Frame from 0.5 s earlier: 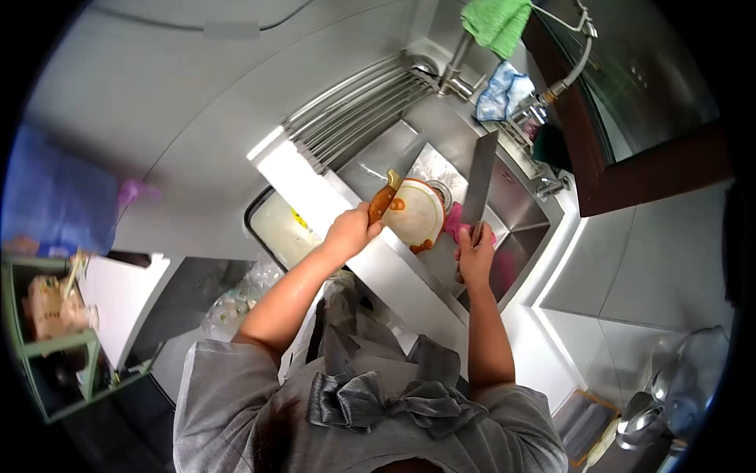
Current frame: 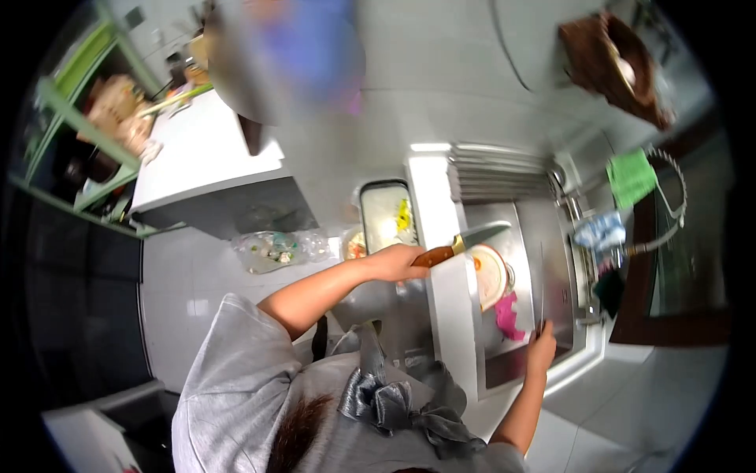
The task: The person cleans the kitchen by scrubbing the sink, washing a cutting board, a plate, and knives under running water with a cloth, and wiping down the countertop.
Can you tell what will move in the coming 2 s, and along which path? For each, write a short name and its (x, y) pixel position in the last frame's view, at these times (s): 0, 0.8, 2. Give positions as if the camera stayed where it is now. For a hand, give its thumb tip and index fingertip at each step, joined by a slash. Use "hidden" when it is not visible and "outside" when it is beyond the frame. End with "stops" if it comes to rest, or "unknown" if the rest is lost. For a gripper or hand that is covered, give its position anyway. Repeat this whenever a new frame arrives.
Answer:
pointed knife with wooden handle: (458, 245) (124, 258) (133, 157)
steel cleaver: (542, 293) (147, 158) outside
left hand: (429, 274)/(420, 269) (127, 292)/(129, 295) (125, 182)/(127, 185)
right hand: (536, 332)/(544, 326) (164, 127)/(158, 124) outside

